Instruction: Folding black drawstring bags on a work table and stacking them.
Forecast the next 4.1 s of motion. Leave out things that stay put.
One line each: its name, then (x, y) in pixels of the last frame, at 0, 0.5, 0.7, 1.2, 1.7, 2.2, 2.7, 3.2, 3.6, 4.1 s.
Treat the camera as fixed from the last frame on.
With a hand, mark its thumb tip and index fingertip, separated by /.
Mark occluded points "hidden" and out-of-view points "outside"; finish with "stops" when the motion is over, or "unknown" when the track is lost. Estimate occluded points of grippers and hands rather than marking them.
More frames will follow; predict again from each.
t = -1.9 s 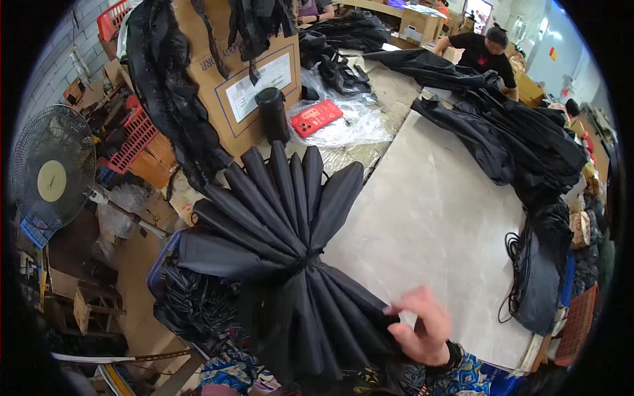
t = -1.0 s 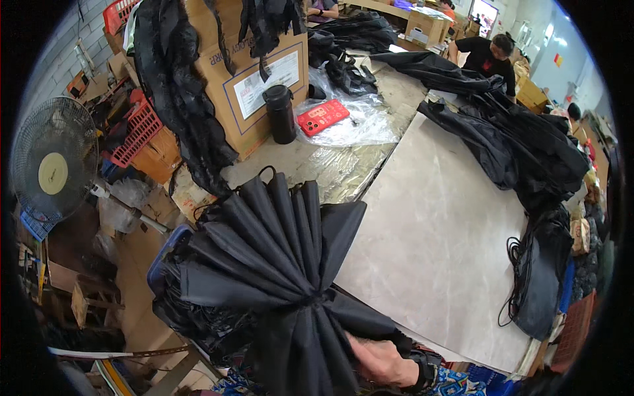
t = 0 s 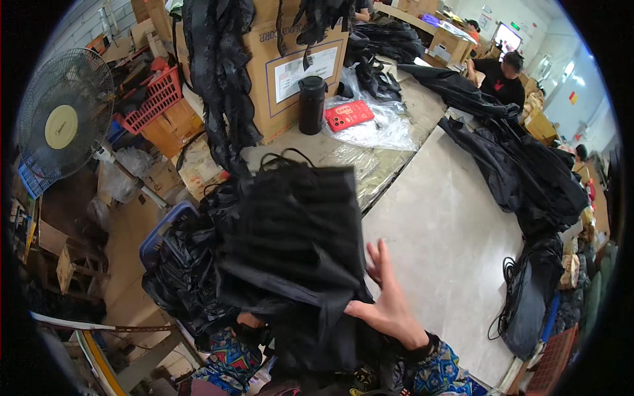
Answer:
tied bundle of folded black bags: (297, 267) (324, 274) (372, 268) (375, 265) (225, 229) (260, 242) stops
left hand: (300, 283)/(308, 266) (317, 281)/(322, 258) (334, 286)/(338, 263) (319, 296)/(321, 281) (238, 260)/(220, 237) (240, 285)/(233, 277) (274, 139)/(273, 143) (229, 132)/(230, 139) (232, 148)/(241, 146) (232, 145)/(242, 137)
right hand: (344, 300)/(383, 240) (359, 290)/(393, 232) (391, 263)/(412, 233) (413, 279)/(424, 234) (386, 280)/(385, 257) (406, 316)/(403, 298) (412, 340)/(412, 325) (392, 324)/(384, 309) (261, 170)/(266, 152) (242, 150)/(248, 137)

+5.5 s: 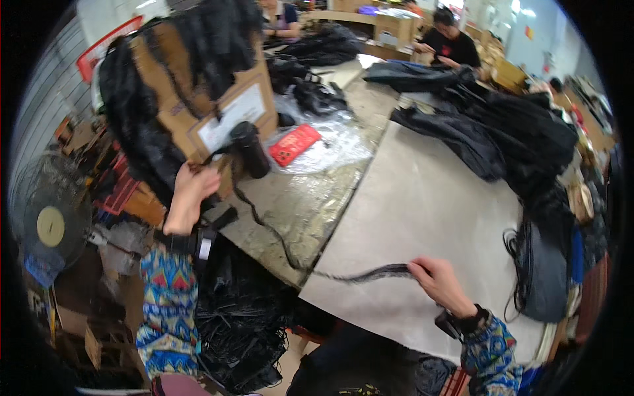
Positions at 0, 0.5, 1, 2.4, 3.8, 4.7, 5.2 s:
long black fabric strip: (292, 260) (314, 250) (294, 234) (375, 243) stops
black drawstring bag: (545, 262) (545, 262) (545, 262) (464, 291) (436, 264) (437, 283) (438, 285)
left hand: (207, 169)/(203, 161) (248, 221)/(255, 217) (228, 207)/(232, 192) (397, 392)/(402, 393) (406, 206)/(405, 201) (455, 228)/(473, 219) (426, 269)/(453, 263)
right hand: (410, 268)/(409, 269) (404, 293)/(404, 269) (484, 277)/(506, 258) (435, 255)/(445, 225) (488, 243)/(488, 238) (448, 281)/(439, 267) (480, 316)/(474, 299)

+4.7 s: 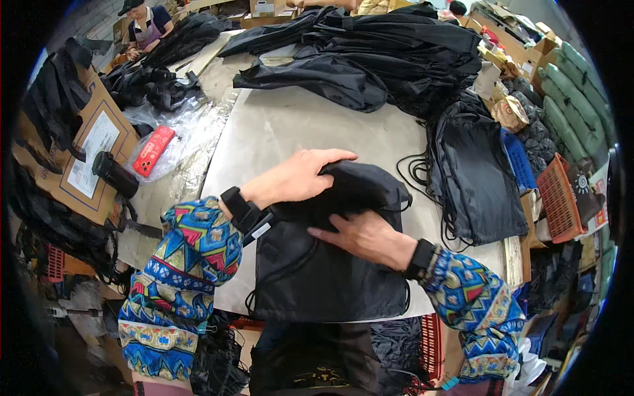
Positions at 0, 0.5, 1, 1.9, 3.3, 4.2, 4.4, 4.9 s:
black drawstring bag: (332, 247) (335, 250) (348, 252) (340, 244) (145, 222) (168, 204) stops
black drawstring bag: (477, 176) (477, 176) (477, 176) (477, 176) (477, 176) (477, 189) (464, 236) (408, 286)
black drawstring bag: hidden hidden hidden hidden hidden hidden (457, 161) (431, 180)
left hand: (331, 178)/(355, 160) (319, 233)/(351, 218) (315, 255)/(335, 241) (340, 229)/(327, 215) (159, 248)/(142, 230) (143, 231)/(133, 211) (203, 205)/(206, 182) (388, 217)/(388, 189)
right hand: (355, 239)/(339, 226) (411, 270)/(394, 253) (386, 263)/(382, 251) (394, 230)/(398, 232) unknown

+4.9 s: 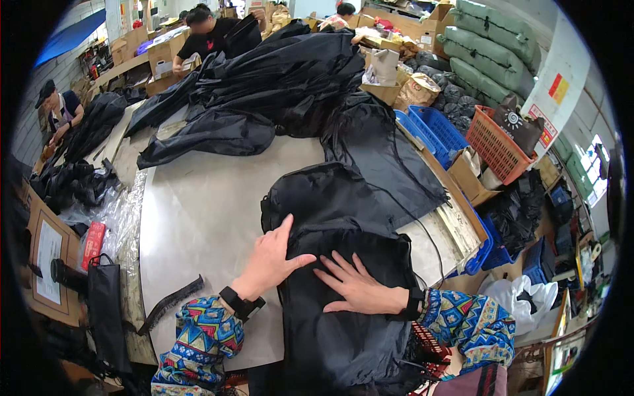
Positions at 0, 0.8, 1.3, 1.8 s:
black drawstring bag: (347, 302) (335, 295) (272, 303) (267, 303)
left hand: (298, 249)/(288, 222) (289, 247)/(275, 233) (215, 395)/outside (243, 287)/(240, 266)
right hand: (325, 312)/(317, 273) (327, 199)/(317, 187) (254, 196)/(243, 181) (303, 260)/(304, 247)

